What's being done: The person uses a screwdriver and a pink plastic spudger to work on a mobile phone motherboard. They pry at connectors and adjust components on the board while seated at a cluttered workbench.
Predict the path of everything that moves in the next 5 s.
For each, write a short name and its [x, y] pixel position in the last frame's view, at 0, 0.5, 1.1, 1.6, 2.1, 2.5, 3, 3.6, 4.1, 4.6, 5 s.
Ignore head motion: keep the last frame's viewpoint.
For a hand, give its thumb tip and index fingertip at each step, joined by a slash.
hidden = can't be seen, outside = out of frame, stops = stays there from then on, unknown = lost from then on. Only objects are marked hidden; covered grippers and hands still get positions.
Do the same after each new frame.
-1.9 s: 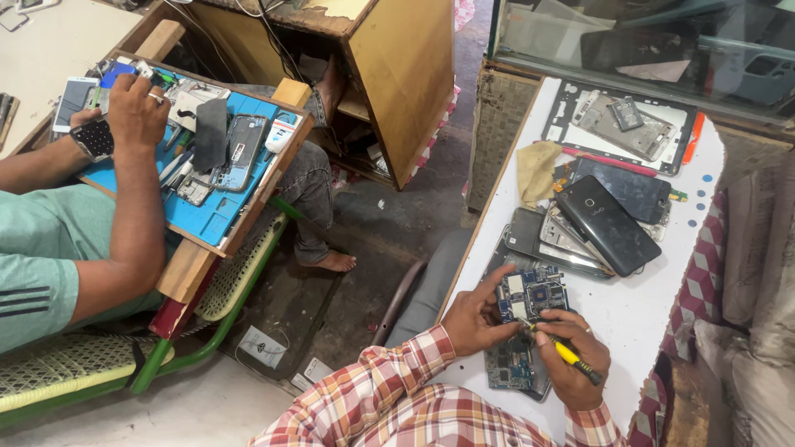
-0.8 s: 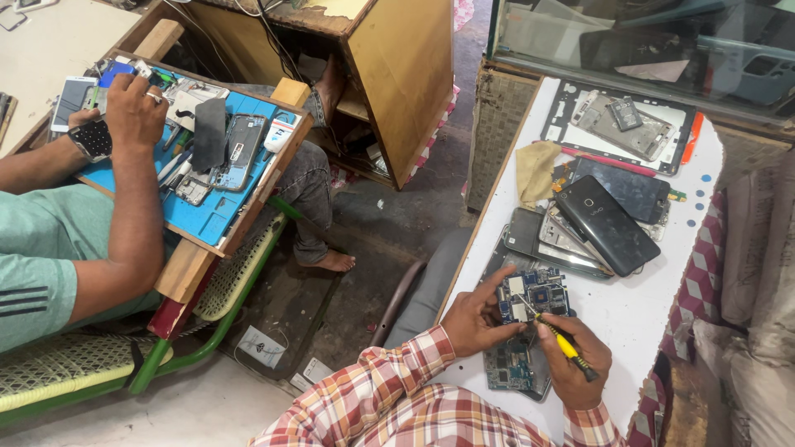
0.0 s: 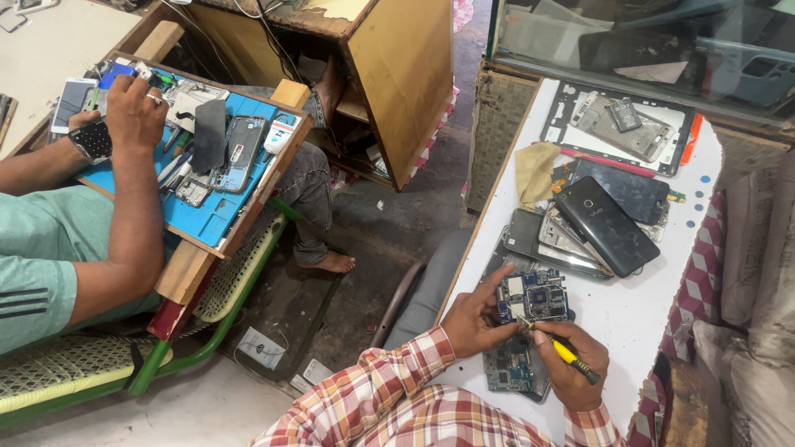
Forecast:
blue phone motherboard with silver shields: [532, 297] [532, 297] [534, 297] [527, 287] [527, 280] [518, 276] [521, 285] [524, 289] [517, 280] stops
yellow and black screwdriver: [563, 353] [563, 351] [561, 351] [575, 327] [559, 334] [591, 317] [570, 316] [546, 314] stops
pink plastic brush-like tool: [607, 161] [607, 161] [607, 161] [607, 161] [607, 161] [607, 161] [607, 161] [607, 161] [592, 160] [587, 159] [604, 152]
left hand: [517, 329]/[511, 260] [516, 330]/[511, 260] [517, 330]/[514, 262] [515, 321]/[507, 255] [504, 297]/[501, 254] [488, 277]/[490, 265] [493, 282]/[493, 265] [497, 289]/[500, 264] [491, 285]/[488, 272] stops
right hand: [539, 335]/[539, 323] [539, 334]/[537, 321] [537, 336]/[538, 323] [557, 314]/[562, 303] [537, 325]/[544, 316] [574, 312]/[584, 299] [604, 261]/[596, 257] [606, 168]/[612, 158] [613, 170]/[614, 160] [569, 163]/[577, 155] [570, 142]/[578, 142]

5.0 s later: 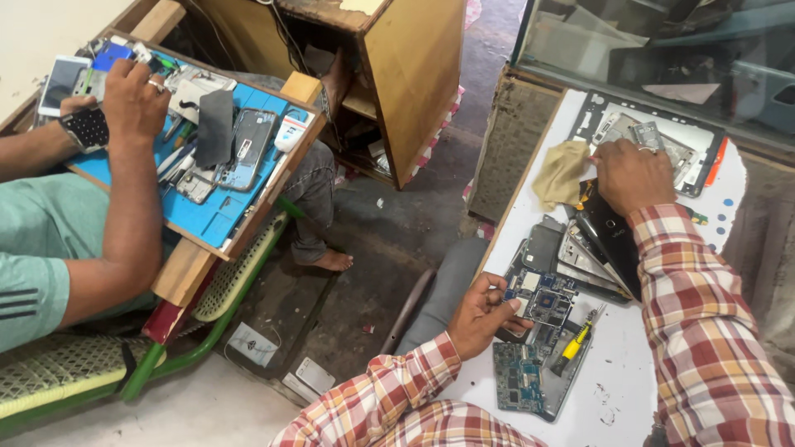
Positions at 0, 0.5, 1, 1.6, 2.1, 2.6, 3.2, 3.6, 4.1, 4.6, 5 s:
blue phone motherboard with silver shields: [539, 298] [533, 293] [534, 291] [536, 290] [527, 274] [534, 302] [525, 310] [523, 316] [524, 320] [519, 305] [523, 309]
pink plastic brush-like tool: [637, 173] [670, 167] [712, 158] [658, 156] [633, 232] [575, 327] [558, 353] [564, 339] [568, 341] [568, 331] [552, 336]
yellow cleaning cloth: [560, 173] [606, 173] [703, 175] [640, 163] [634, 158] stops
left hand: [514, 302]/[509, 290] [511, 299]/[507, 292] [511, 296]/[509, 289] [512, 296]/[508, 290] [504, 282]/[502, 273] [515, 325]/[530, 293] [509, 351]/[531, 273] [510, 355]/[542, 304] [516, 367]/[541, 296] [511, 339]/[533, 299] [513, 342]/[540, 285]
right hand: [595, 157]/[603, 157] [642, 193]/[640, 183] [706, 181]/[702, 160] [625, 164]/[634, 158] [621, 252]/[613, 216] [573, 339]/[570, 318] [552, 359]/[549, 334] [564, 352]/[567, 333] [569, 354]/[571, 333] [572, 357]/[573, 328] [553, 356]/[549, 330]

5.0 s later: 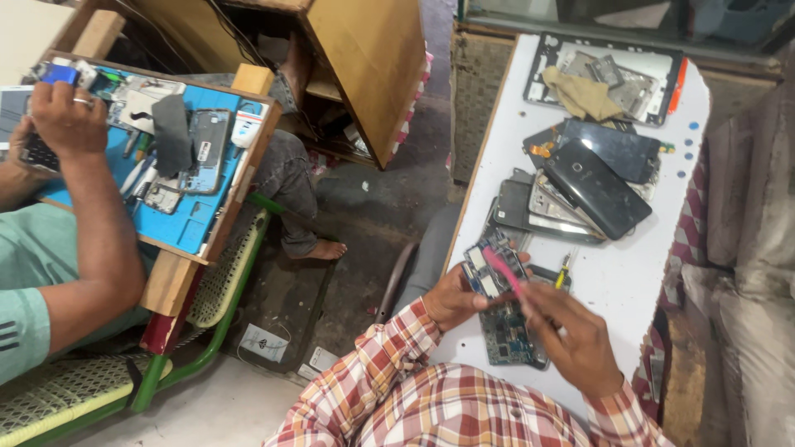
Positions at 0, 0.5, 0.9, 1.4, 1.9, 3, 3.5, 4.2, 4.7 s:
pink plastic brush-like tool: [519, 291] [505, 306] [527, 288] [525, 305] [524, 287] [542, 282] [517, 281] [528, 292] [531, 280]
left hand: [486, 304]/[510, 244] [486, 312]/[512, 253] [485, 305]/[511, 254] [470, 285]/[510, 255] [479, 298]/[511, 261] [441, 250]/[508, 261] [461, 256]/[519, 269] [469, 280]/[518, 266] [474, 296]/[522, 266]
right hand: [528, 311]/[523, 286] [520, 331]/[513, 304] [535, 311]/[530, 286] [536, 328]/[530, 302] [535, 311]/[530, 289] [555, 305]/[550, 285] [535, 303]/[526, 282] [541, 309]/[535, 289] [542, 298]/[538, 278]

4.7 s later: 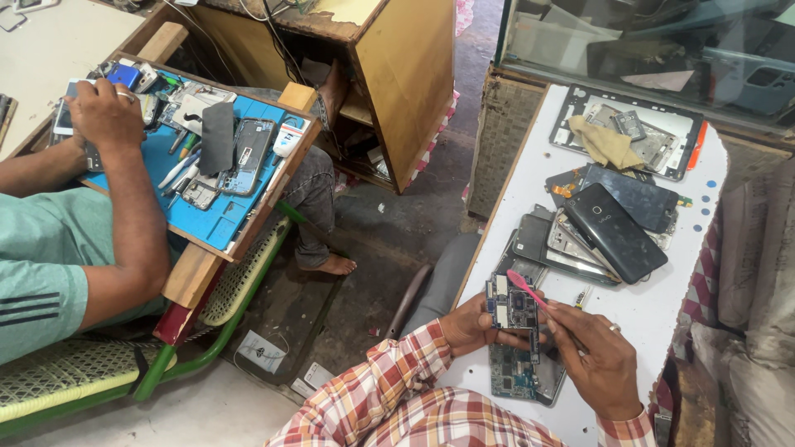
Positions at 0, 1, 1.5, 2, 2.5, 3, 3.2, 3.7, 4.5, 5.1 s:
blue phone motherboard with silver shields: [512, 304] [511, 306] [511, 305] [513, 300] [522, 285] [523, 292] [525, 295] [519, 292] [509, 285] [523, 285]
pink plastic brush-like tool: [544, 307] [535, 320] [533, 317] [528, 310] [542, 297] [523, 312] [528, 321] [528, 296] [501, 366] [473, 439]
teal-green circuit board: [513, 370] [501, 373] [493, 372] stops
left hand: [488, 316]/[536, 293] [505, 342]/[531, 276] [503, 344]/[530, 276] [500, 319]/[530, 289] [508, 310]/[524, 293] [512, 318]/[525, 300] [515, 318]/[528, 298] [508, 314]/[523, 297] [498, 296]/[510, 290] [509, 314]/[520, 288]
right hand: [554, 326]/[552, 306] [545, 341]/[544, 318] [546, 341]/[543, 317] [541, 328]/[538, 308] [554, 319]/[549, 300] [541, 339]/[532, 317] [545, 346]/[537, 324] [547, 322]/[536, 294] [529, 433]/[495, 415] [557, 435]/[521, 411]

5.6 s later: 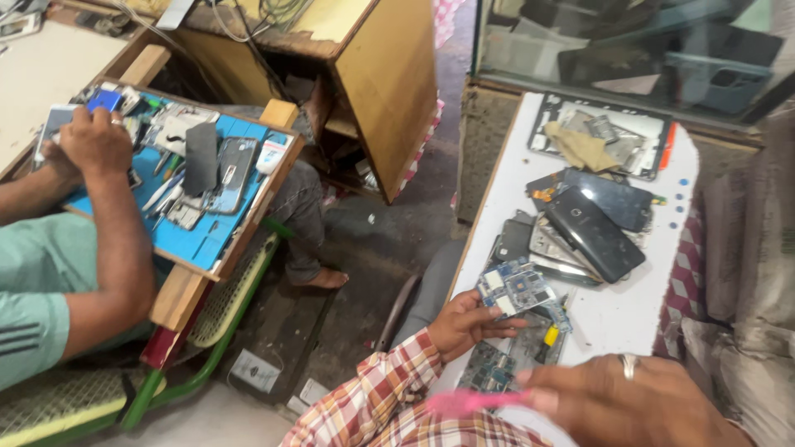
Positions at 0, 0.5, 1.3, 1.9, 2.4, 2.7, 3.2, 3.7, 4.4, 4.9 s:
blue phone motherboard with silver shields: [515, 288] [519, 286] [528, 293] [526, 295] [524, 294] [515, 303] [501, 319] [499, 304] [494, 306] [490, 299]
pink plastic brush-like tool: [512, 399] [534, 361] [557, 321] [542, 328] [577, 319] [557, 328] [546, 333] [529, 359] [545, 337] [554, 347]
left hand: [496, 308]/[510, 293] [498, 308]/[512, 296] [499, 304]/[517, 305] [501, 314]/[510, 302] [502, 315]/[510, 305] [499, 328]/[509, 299] [497, 351]/[526, 299] [493, 340]/[512, 272] [492, 337]/[513, 277] [479, 316]/[507, 272]
right hand: [561, 414]/[541, 381] [558, 431]/[539, 408] [573, 350]/[573, 324] [554, 353]/[551, 328] [587, 347]/[589, 323] [567, 350]/[569, 326] [558, 357]/[561, 336] [542, 377]/[537, 356] [559, 361]/[560, 341] [572, 373]/[569, 353]

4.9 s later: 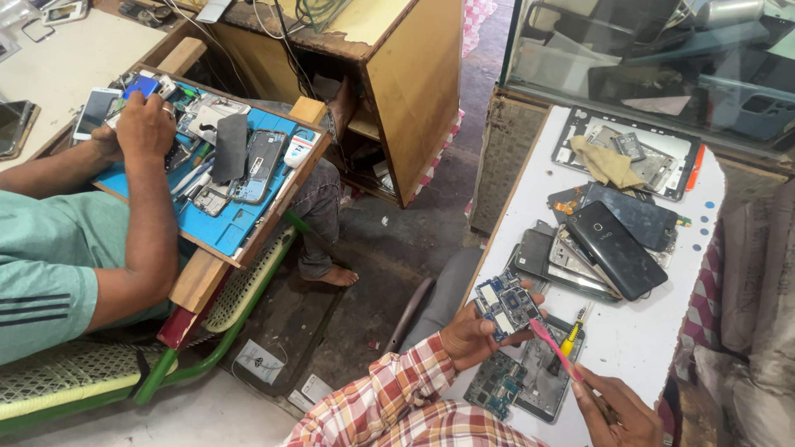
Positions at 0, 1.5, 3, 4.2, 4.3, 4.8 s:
blue phone motherboard with silver shields: [506, 307] [500, 310] [508, 300] [520, 316] [520, 320] [524, 321]
pink plastic brush-like tool: [565, 361] [557, 329] [535, 357] [538, 356] stops
left hand: [495, 322]/[524, 281] [463, 277]/[536, 305] [497, 319]/[516, 270] [509, 342]/[527, 280] [511, 346]/[532, 285] [515, 346]/[533, 284]
right hand: [582, 389]/[580, 368] [574, 357]/[570, 332] [555, 386]/[549, 361] stops

